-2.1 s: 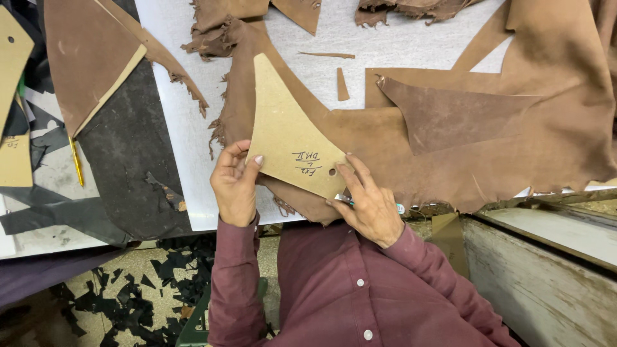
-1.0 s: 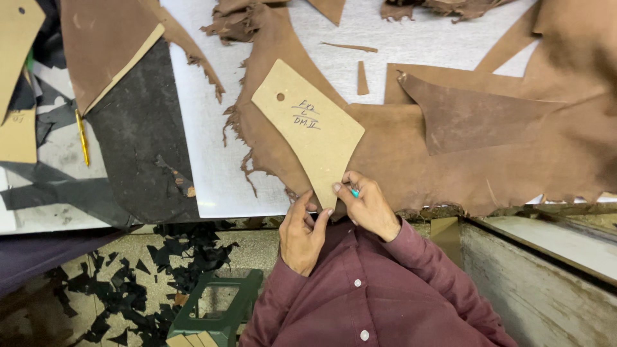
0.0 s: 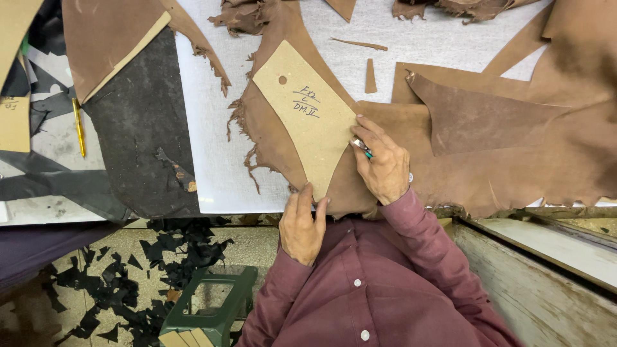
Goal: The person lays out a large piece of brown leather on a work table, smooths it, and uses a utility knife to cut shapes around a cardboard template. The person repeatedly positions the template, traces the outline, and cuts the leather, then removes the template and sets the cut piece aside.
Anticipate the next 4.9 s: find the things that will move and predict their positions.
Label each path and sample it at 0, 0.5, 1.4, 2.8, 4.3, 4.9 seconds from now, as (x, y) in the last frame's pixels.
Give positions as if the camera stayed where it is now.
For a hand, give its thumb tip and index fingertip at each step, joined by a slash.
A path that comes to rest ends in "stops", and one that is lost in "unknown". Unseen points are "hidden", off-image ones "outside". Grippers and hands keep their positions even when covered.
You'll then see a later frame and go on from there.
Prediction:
labelled cardboard template: (308, 114) (307, 111) (317, 114) (298, 127) (295, 122) (294, 122)
teal utility knife: (363, 149) (364, 148) (390, 157) (340, 205) (359, 202) (351, 202)
left hand: (324, 200)/(309, 185) (319, 201)/(306, 183) (316, 198)/(307, 181) (270, 119)/(261, 102) (249, 129)/(254, 106) (247, 119)/(250, 107)
right hand: (355, 143)/(355, 128) (353, 141)/(356, 127) (358, 136)/(364, 122) (322, 201)/(320, 210) (345, 193)/(351, 175) (339, 190)/(347, 168)

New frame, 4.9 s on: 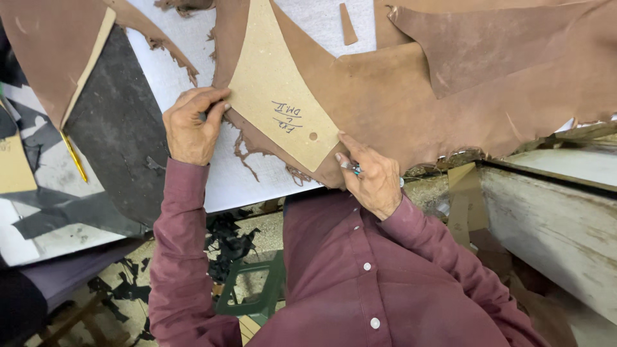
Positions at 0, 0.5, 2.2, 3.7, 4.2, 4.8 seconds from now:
teal utility knife: (355, 168) (350, 174) (350, 179) (346, 183) stops
large brown leather hide: (453, 111) (453, 111) hidden (426, 104) stops
right hand: (339, 158)/(343, 132) (341, 158)/(343, 138) (347, 163)/(348, 136) (327, 175)/(346, 137) (322, 180)/(347, 140) (323, 180)/(346, 139)

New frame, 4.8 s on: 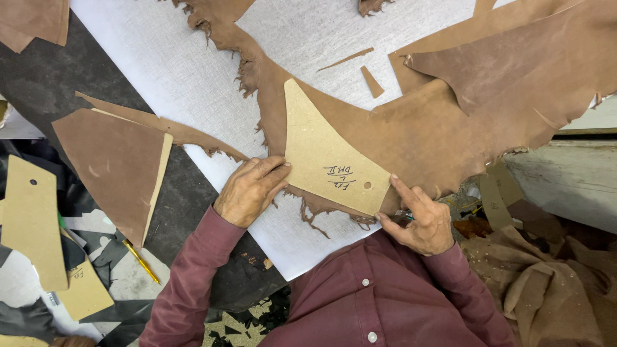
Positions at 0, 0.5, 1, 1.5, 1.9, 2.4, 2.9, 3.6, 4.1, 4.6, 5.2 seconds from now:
labelled cardboard template: (326, 156) (326, 156) (325, 155) (324, 154) (326, 154) (322, 156) (327, 152) (326, 153) (321, 143) (325, 140) (331, 143)
teal utility knife: (407, 215) (407, 215) (407, 214) (406, 214) (408, 212) (428, 197) (320, 97) (386, 169) (403, 184) (392, 191) (430, 250)
left hand: (282, 184)/(287, 165) (283, 183)/(287, 164) (279, 183)/(285, 167) (278, 182)/(283, 167) (280, 179)/(284, 164) (264, 176)/(263, 162) (332, 161)/(288, 100) (332, 161)/(283, 97) (343, 184)/(323, 128) (361, 193)/(343, 137) (338, 180)/(338, 135)
right hand: (381, 216)/(394, 174) (381, 215)/(393, 175) (381, 216)/(393, 175) (380, 214)/(393, 174) (383, 212)/(392, 173) (411, 200)/(420, 170) (327, 110)/(325, 93) (397, 191)/(385, 164) (409, 201)/(405, 182) (388, 194)/(393, 186) (413, 242)/(421, 230)

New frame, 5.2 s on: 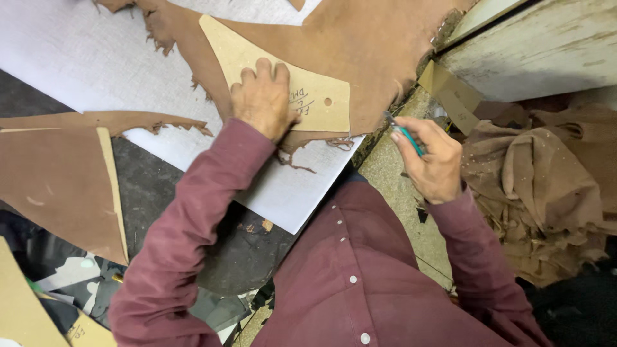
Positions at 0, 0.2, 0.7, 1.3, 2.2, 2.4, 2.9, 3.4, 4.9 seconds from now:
labelled cardboard template: (275, 82) (280, 86) (283, 87) (285, 90) (273, 99) (279, 96) (269, 93) (268, 86) (273, 83)
teal utility knife: (408, 137) (312, 133) (316, 143) (453, 137) (238, 51) (231, 65) (231, 18) outside (360, 100)
left hand: (298, 120)/(279, 73) (267, 116)/(275, 63) (264, 109)/(282, 61) (263, 118)/(284, 70) (313, 98)/(286, 86) (320, 99)/(295, 87) (322, 96)/(287, 89) (318, 95)/(283, 86) (286, 104)/(232, 93)
right hand: (390, 138)/(391, 121) (315, 136)/(311, 123) (260, 146)/(250, 134) (396, 146)/(383, 131) (256, 94)/(238, 99) (257, 115)/(237, 120) (253, 72)/(245, 73) outside (342, 116)/(331, 72)

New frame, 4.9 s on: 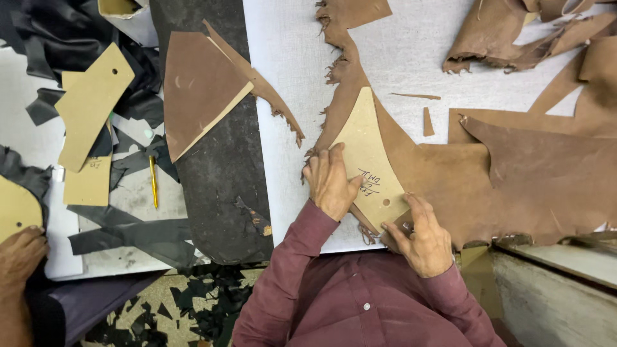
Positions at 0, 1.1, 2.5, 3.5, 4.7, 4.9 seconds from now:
labelled cardboard template: (366, 162) (447, 150) (442, 148) stops
teal utility knife: (409, 229) hidden (570, 245) (385, 189) (387, 182) (378, 174)
dark brown cut leather piece: (540, 156) (540, 156) (520, 172) (316, 188) (314, 178) (315, 175)
tan-brown cut leather piece: hidden (359, 161) (326, 160) (305, 156) hidden hidden
left hand: (361, 179)/(336, 140) (342, 148)/(324, 118) (302, 145)/(287, 135) (279, 187)/(266, 172) (284, 174)/(272, 157) (284, 172)/(282, 148)
right hand: (387, 226)/(408, 194) (463, 208)/(474, 196) (581, 193)/(594, 188) (362, 178)/(360, 171) (367, 180)/(378, 160) (347, 166)/(352, 144)

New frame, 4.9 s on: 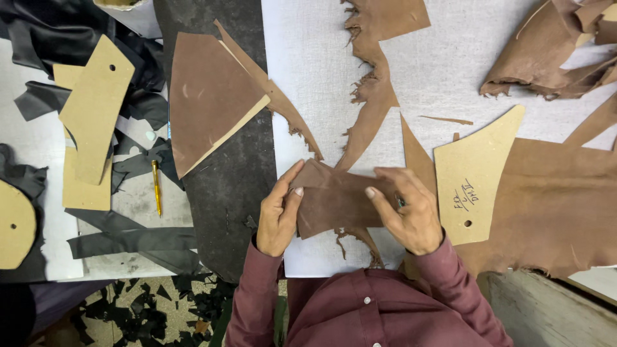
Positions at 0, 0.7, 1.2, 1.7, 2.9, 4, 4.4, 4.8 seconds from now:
labelled cardboard template: (470, 173) (470, 173) (470, 173) (470, 173) (470, 173) (477, 177) (488, 313) outside
teal utility knife: (401, 202) (360, 164) (346, 150) (364, 159) hidden (468, 222) outside outside
dark brown cut leather piece: (333, 198) (332, 199) (333, 198) (337, 200) outside hidden hidden hidden
left hand: (299, 189)/(296, 162) (303, 174)/(311, 169) (309, 181)/(314, 183) (310, 178)/(312, 175) outside outside outside outside
right hand: (368, 191)/(375, 167) (332, 163)/(327, 146) (318, 149)/(316, 147) (333, 170)/(328, 140) outside (451, 224)/(464, 222) outside/(477, 336) (472, 341)/(481, 336)

